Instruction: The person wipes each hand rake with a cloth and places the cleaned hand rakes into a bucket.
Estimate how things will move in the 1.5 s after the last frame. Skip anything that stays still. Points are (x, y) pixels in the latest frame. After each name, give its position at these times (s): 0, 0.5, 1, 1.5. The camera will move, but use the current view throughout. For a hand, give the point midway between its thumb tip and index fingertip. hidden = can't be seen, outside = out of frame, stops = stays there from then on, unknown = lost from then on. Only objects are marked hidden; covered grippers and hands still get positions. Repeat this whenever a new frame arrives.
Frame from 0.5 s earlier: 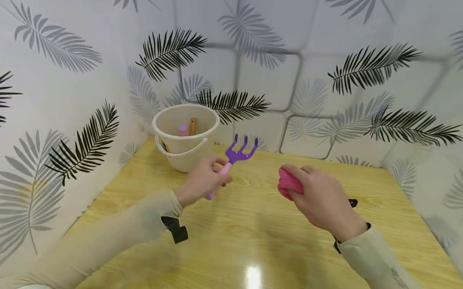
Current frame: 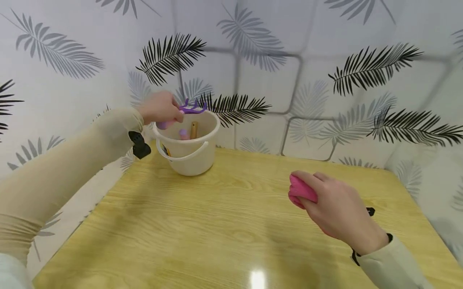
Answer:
purple hand rake with pink handle: (179, 111) (173, 118) (171, 129) hidden
pink cloth: (302, 190) (312, 197) (326, 199) hidden
left hand: (186, 123) (181, 121) (185, 135) unknown
right hand: (290, 184) (301, 191) (313, 192) unknown

